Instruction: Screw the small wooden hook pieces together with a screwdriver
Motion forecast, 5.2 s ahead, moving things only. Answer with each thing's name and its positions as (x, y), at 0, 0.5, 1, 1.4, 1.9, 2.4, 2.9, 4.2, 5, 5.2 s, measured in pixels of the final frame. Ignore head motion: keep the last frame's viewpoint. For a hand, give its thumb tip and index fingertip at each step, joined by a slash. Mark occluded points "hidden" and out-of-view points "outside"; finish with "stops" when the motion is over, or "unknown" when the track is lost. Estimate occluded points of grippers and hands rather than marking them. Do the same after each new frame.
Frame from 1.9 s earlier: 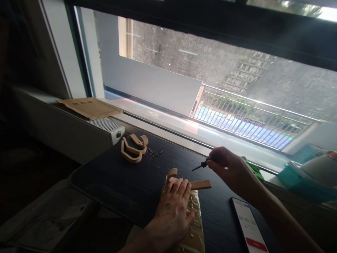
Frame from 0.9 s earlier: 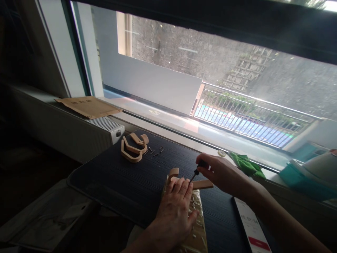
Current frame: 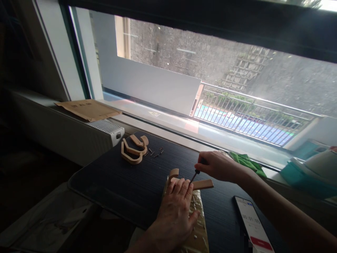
black-handled screwdriver: (198, 170) (198, 170) (197, 170) (197, 169) (198, 170) (197, 171) (197, 171) (197, 171) (222, 182) (220, 173)
right hand: (197, 167)/(200, 169) (196, 166)/(198, 167) (196, 168)/(198, 168) (194, 164)/(198, 168) (195, 166)/(200, 170) (196, 169)/(198, 169) (196, 169)/(199, 170) (198, 170)/(197, 170) (230, 189)/(224, 183) (225, 181)/(221, 173)

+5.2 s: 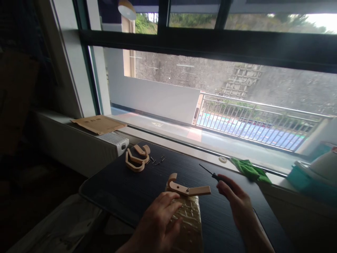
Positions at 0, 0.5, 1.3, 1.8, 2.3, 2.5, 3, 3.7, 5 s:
black-handled screwdriver: (215, 176) (200, 179) (193, 175) stops
left hand: (177, 216)/(183, 205) (191, 215)/(193, 190) (193, 216)/(193, 191) (195, 213)/(193, 191) (194, 214)/(193, 193) (194, 213)/(193, 193) (193, 213)/(193, 192) (193, 212)/(194, 192) (188, 218)/(189, 197)
right hand: (220, 184)/(217, 177) (200, 178)/(200, 180) (193, 172)/(194, 172) (194, 169)/(196, 171) (187, 170)/(190, 165) (189, 170)/(191, 165) stops

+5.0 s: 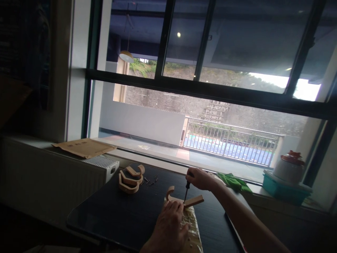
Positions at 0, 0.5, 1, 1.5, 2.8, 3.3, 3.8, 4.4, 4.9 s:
left hand: (188, 224)/(186, 207) (188, 229)/(183, 210) (189, 231)/(186, 209) (190, 231)/(187, 211) (190, 226)/(186, 206) stops

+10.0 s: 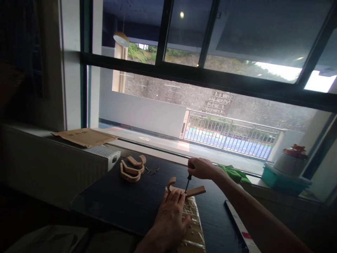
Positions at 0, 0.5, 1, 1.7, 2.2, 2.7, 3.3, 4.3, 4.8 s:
left hand: (191, 214)/(187, 194) (192, 213)/(188, 194) (191, 215)/(188, 194) (188, 219)/(187, 195) (188, 218)/(189, 201) (187, 215)/(188, 201) (197, 224)/(188, 202) (190, 221)/(186, 196) (189, 217)/(188, 196)
right hand: (187, 171)/(190, 170) (187, 170)/(191, 170) (190, 171)/(193, 172) (193, 166)/(197, 171) (189, 167)/(195, 173) (184, 166)/(188, 173) (193, 163)/(193, 175) (193, 162)/(194, 173) (190, 162)/(192, 173)

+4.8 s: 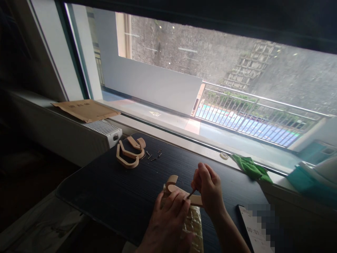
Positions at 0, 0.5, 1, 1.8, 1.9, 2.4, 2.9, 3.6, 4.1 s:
black-handled screwdriver: (195, 188) (195, 185) (194, 186) (195, 184) (194, 184) (193, 184) (210, 178) (202, 216) (197, 217)
left hand: (189, 231)/(191, 203) (195, 234)/(192, 202) (194, 235)/(193, 204) (192, 235)/(194, 205) (190, 234)/(194, 205) (190, 234)/(194, 204) (184, 211)/(191, 198) (190, 202)/(188, 201) (187, 198)/(190, 196)
right hand: (199, 164)/(200, 180) (191, 171)/(199, 180) (191, 177)/(196, 183) (196, 177)/(196, 180) (195, 178)/(195, 181) (194, 178)/(194, 181) (212, 176)/(212, 178) (204, 233)/(199, 220) (198, 231)/(195, 216)

